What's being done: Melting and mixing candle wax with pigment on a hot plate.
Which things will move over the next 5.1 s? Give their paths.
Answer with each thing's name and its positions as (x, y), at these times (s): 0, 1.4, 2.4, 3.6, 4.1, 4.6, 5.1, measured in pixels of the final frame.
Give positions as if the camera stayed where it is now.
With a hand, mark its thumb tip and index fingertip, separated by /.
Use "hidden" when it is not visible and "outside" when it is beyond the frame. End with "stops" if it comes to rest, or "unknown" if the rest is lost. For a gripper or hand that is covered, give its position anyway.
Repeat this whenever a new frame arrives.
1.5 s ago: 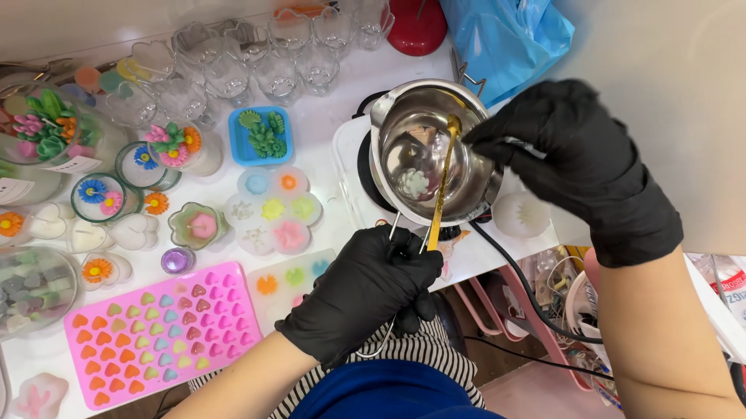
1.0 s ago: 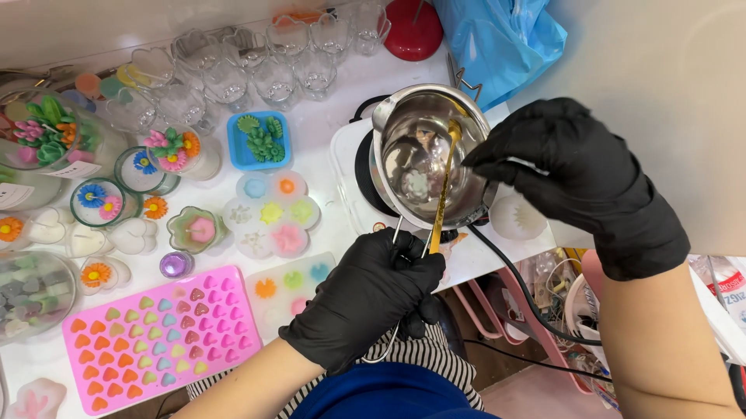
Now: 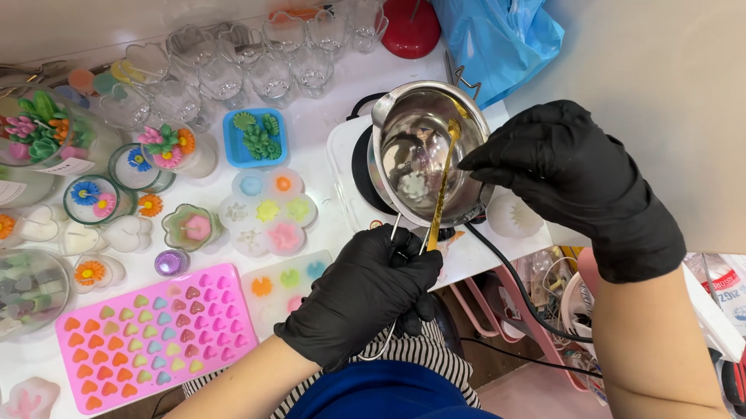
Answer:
steel melting pot with wire handle: (432, 155) (411, 140) stops
long gold stirring spoon: (443, 186) (405, 183) stops
metal tweezers: (495, 170) (503, 181) (476, 258) (499, 300) (476, 288) (533, 282) (519, 273)
crumpled stained tissue: (449, 242) (449, 242) (449, 242) (465, 243) (460, 247) (461, 238) (469, 246)
left hand: (435, 258)/(421, 269) (383, 215)/(408, 266) (411, 269)/(423, 246) (444, 277)/(447, 271) (443, 276)/(448, 262) (452, 267)/(450, 250) (456, 279)/(451, 268)
right hand: (486, 170)/(473, 154) (519, 182)/(520, 167) (471, 261)/(477, 246) (500, 299)/(505, 295) (476, 327)/(471, 299) (550, 290)/(554, 288) (538, 271)/(519, 267)

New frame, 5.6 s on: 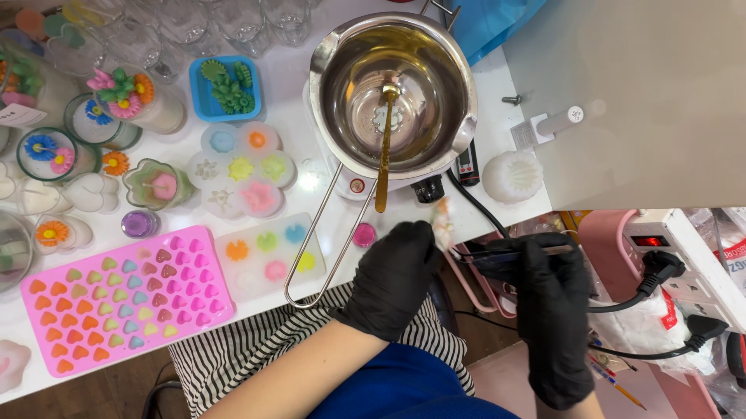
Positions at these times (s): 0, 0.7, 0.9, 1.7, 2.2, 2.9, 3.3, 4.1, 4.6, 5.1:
metal tweezers: (509, 253) (475, 252) (469, 254) (431, 249) (413, 244) (409, 243) (409, 242) (406, 243) (408, 240) (417, 239)
crumpled stained tissue: (443, 226) (428, 216) stops
small clear pink-stained jar lid: (365, 234) (365, 234) (367, 242) (351, 240) (334, 227) (344, 248) (342, 244) stops
left hand: (437, 251)/(430, 243) (373, 265)/(357, 221) (368, 256)/(360, 220) (371, 258)/(349, 219) (333, 245)/(336, 216) (344, 261)/(347, 240) stops
right hand: (535, 250)/(526, 248) (486, 255)/(481, 240) (482, 257)/(477, 239) (431, 254)/(439, 237) (412, 258)/(413, 239) (408, 253)/(407, 237) (408, 246)/(409, 235) (406, 247)/(408, 235) (412, 240)/(410, 228) (415, 243)/(411, 231)

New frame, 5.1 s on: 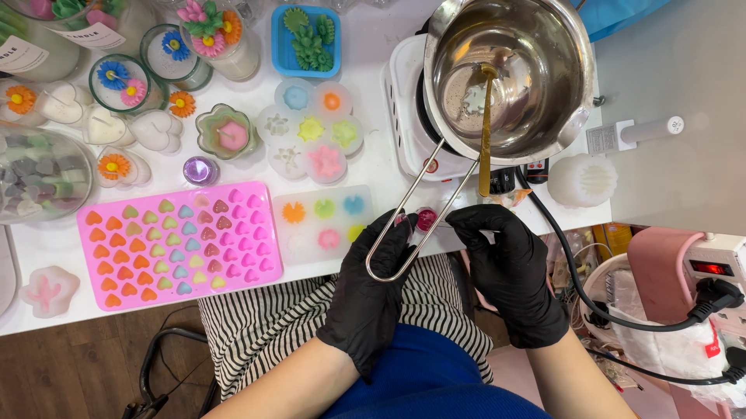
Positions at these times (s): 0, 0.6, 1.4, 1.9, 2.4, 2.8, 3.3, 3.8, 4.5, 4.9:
metal tweezers: (469, 228) (473, 223) (532, 237) (585, 241) (645, 144) (577, 111) (571, 116) (548, 128) (583, 113) (607, 74)
small jar of pink pigment: (425, 219) (426, 218) (443, 231) (488, 228) (486, 248) (434, 255) (438, 224) (433, 220) (432, 217) (441, 231)
small clear pink-stained jar lid: (399, 219) (398, 216) (440, 218) (440, 218) (440, 218) (440, 218) hidden hidden hidden hidden
left hand: (391, 234)/(397, 214) (390, 232)/(396, 212) (430, 236)/(435, 212) (470, 228)/(493, 213) (467, 246)/(486, 237) (439, 270)/(440, 244) (439, 238)/(441, 206) (436, 234)/(439, 205) (430, 233)/(430, 200) (445, 244)/(439, 210)
right hand: (464, 232)/(465, 218) (465, 229)/(479, 219) (529, 233)/(551, 238) (583, 235)/(621, 237) (635, 146)/(690, 118) (548, 111)/(549, 92) (552, 121)/(543, 91) (529, 135)/(561, 122) (573, 116)/(601, 111) (600, 79)/(636, 58)

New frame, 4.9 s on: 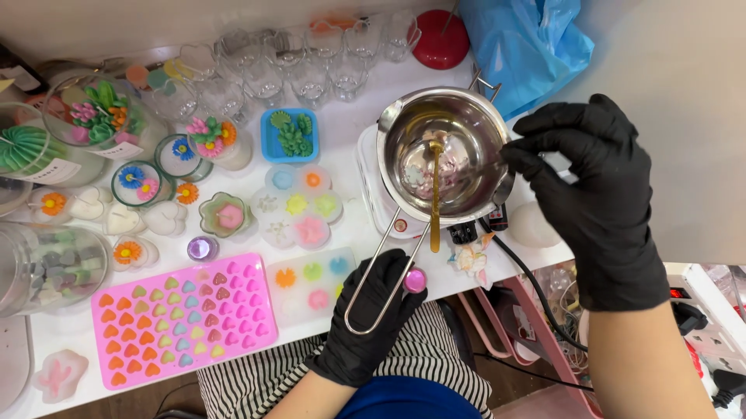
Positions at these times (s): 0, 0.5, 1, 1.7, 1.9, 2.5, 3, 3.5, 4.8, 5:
metal tweezers: (511, 150) (474, 123) (480, 100) hidden hidden hidden hidden hidden hidden hidden
small jar of pink pigment: (414, 280) (421, 283) (422, 280) (443, 282) (445, 282) (454, 283) (458, 285) (465, 283) (476, 286) (478, 286)
small clear pink-stained jar lid: hidden hidden hidden hidden (421, 291) (431, 292) (428, 296) (423, 300) (441, 298) (446, 298)
left hand: (420, 291)/(409, 262) (425, 300)/(419, 263) (429, 298)/(420, 263) (446, 304)/(436, 259) (447, 304)/(440, 258) (453, 305)/(445, 259) (459, 310)/(453, 265) (462, 313)/(454, 265) (473, 315)/(461, 269) (476, 315)/(464, 269)
right hand: (507, 153)/(526, 139) (498, 96)/(502, 86) (492, 106)/(494, 92) (451, 300)/(455, 259) (440, 301)/(449, 260) (453, 309)/(450, 272) (471, 306)/(460, 272) (485, 302)/(476, 269) (486, 306)/(480, 276) (484, 307)/(483, 280)

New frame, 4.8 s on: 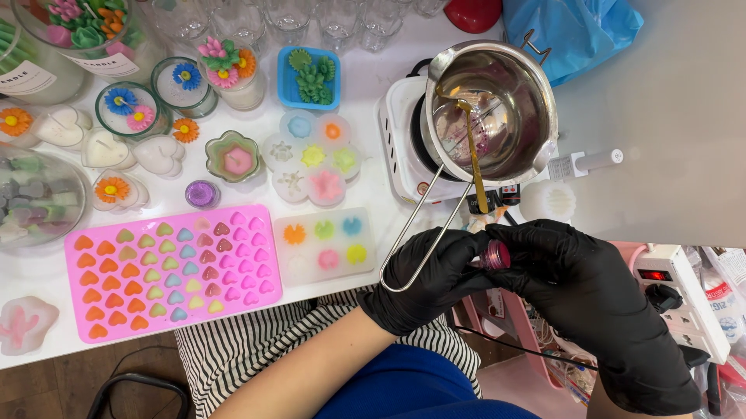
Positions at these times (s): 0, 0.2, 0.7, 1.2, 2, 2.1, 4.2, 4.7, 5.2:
small jar of pink pigment: (498, 255) (499, 255) (497, 255) (490, 252) (484, 272) (475, 278) hidden hidden hidden
left hand: (493, 282)/(489, 235) (495, 283)/(490, 236) (499, 288)/(493, 242) (485, 280)/(484, 234) (487, 298)/(490, 253) (478, 304)/(482, 260) (279, 310)/(274, 268) (511, 221)/(452, 223) (453, 199)/(451, 214)
right hand: (505, 274)/(500, 245) (502, 276)/(501, 250) (497, 278)/(497, 253) (491, 273)/(488, 245) (486, 289)/(490, 266) (470, 295)/(474, 274) (558, 121)/(558, 84) (541, 175)/(526, 142) (529, 167)/(513, 140)

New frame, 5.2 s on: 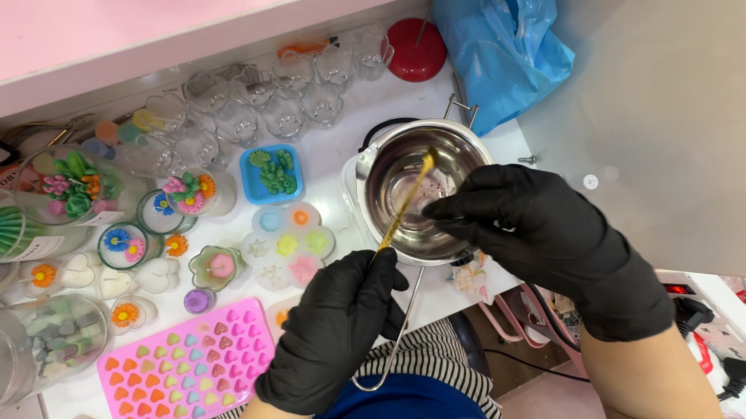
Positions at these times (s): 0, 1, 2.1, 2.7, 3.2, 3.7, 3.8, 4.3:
long gold stirring spoon: (403, 209) (397, 217) (393, 217) (409, 211) (392, 205) (385, 205) stops
metal tweezers: (472, 218) (489, 202) (510, 203) (486, 214) (563, 265) (490, 273) (494, 272) (508, 282)
crumpled stained tissue: (470, 277) (470, 277) (470, 277) (470, 277) (470, 277) (470, 277) (470, 277) (454, 278)
left hand: (392, 271)/(398, 281) (383, 278)/(393, 270) (381, 252)/(402, 277) (400, 270)/(394, 261) (379, 246)/(386, 268) outside/(340, 400) (391, 378)/(387, 344) (438, 285)/(427, 263)
right hand: (459, 225)/(432, 207) (481, 202)/(474, 187) (550, 215)/(544, 186) (510, 229)/(475, 206) (583, 289)/(583, 271) (510, 291)/(500, 268) (515, 291)/(504, 269) (529, 294)/(517, 276)

